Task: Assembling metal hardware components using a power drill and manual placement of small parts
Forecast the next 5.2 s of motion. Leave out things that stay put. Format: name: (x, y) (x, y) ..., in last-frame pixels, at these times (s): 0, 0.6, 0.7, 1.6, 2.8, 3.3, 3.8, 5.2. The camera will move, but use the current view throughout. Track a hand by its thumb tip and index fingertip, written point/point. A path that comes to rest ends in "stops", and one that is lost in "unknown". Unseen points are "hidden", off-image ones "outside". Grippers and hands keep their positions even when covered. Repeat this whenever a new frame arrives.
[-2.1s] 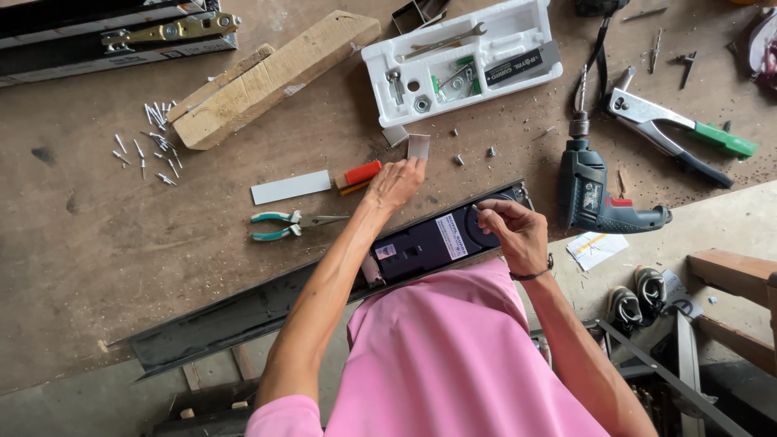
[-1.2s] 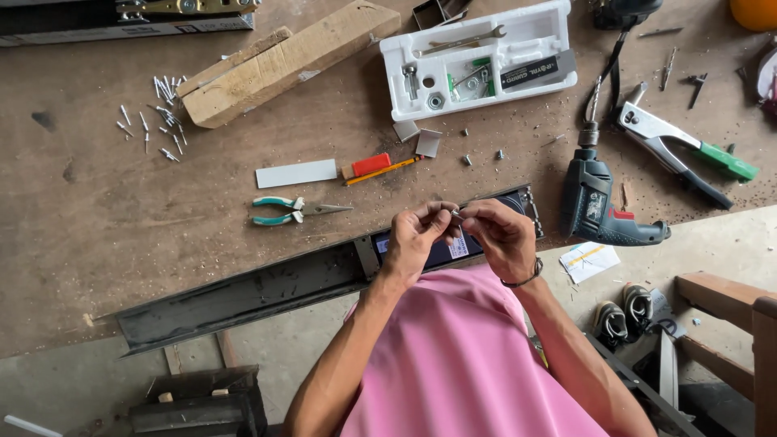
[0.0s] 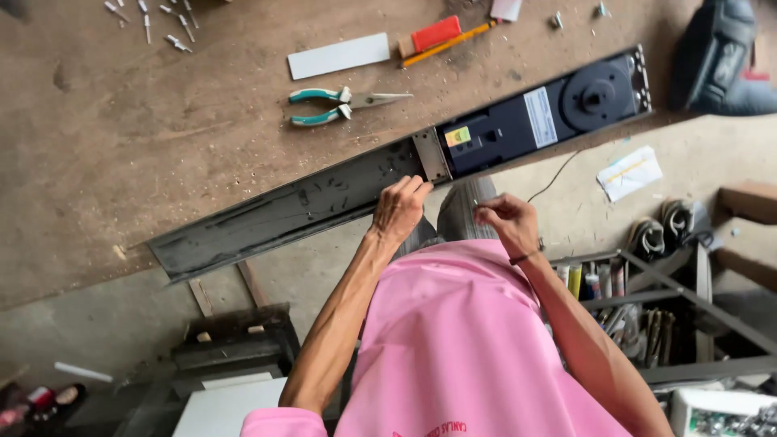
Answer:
long dark metal channel with black door closer: (415, 160) (431, 192) (432, 193) (441, 206) (447, 194) (436, 189) stops
left hand: (426, 195)/(429, 197) (442, 216)/(449, 219) (443, 217)/(449, 219) (481, 165)/(477, 163) (522, 58)/(520, 58) (458, 207)/(464, 202) (461, 207)/(464, 203) (459, 213)/(452, 207)
right hand: (477, 213)/(478, 210) (456, 206)/(460, 204) (454, 206)/(459, 204) (463, 211)/(475, 221) (469, 214)/(471, 207) (459, 218)/(465, 196) stops

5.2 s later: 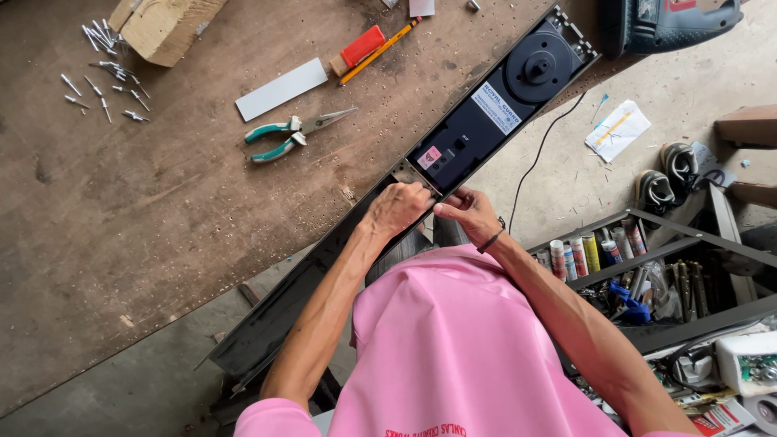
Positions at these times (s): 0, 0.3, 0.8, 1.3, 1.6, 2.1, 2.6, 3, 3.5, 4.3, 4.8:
left hand: (433, 205)/(425, 201) (434, 200)/(429, 200) (434, 202)/(431, 196) (434, 200)/(431, 193) (434, 201)/(431, 197) (433, 202)/(429, 193) (431, 202)/(430, 196) (422, 200)/(424, 190) (423, 194)/(420, 187) (425, 198)/(427, 186) (418, 194)/(420, 188)

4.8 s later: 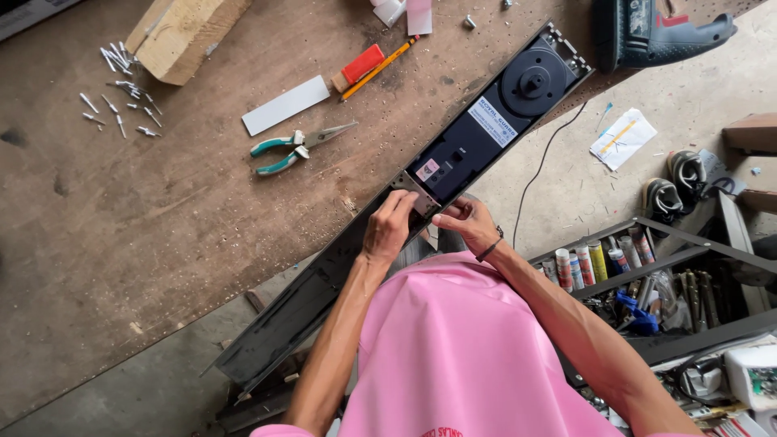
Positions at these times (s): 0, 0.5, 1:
left hand: (417, 205)/(419, 199) (431, 213)/(423, 208) (431, 211)/(433, 210)
right hand: (429, 218)/(432, 193) (428, 222)/(432, 200) (442, 218)/(462, 216)

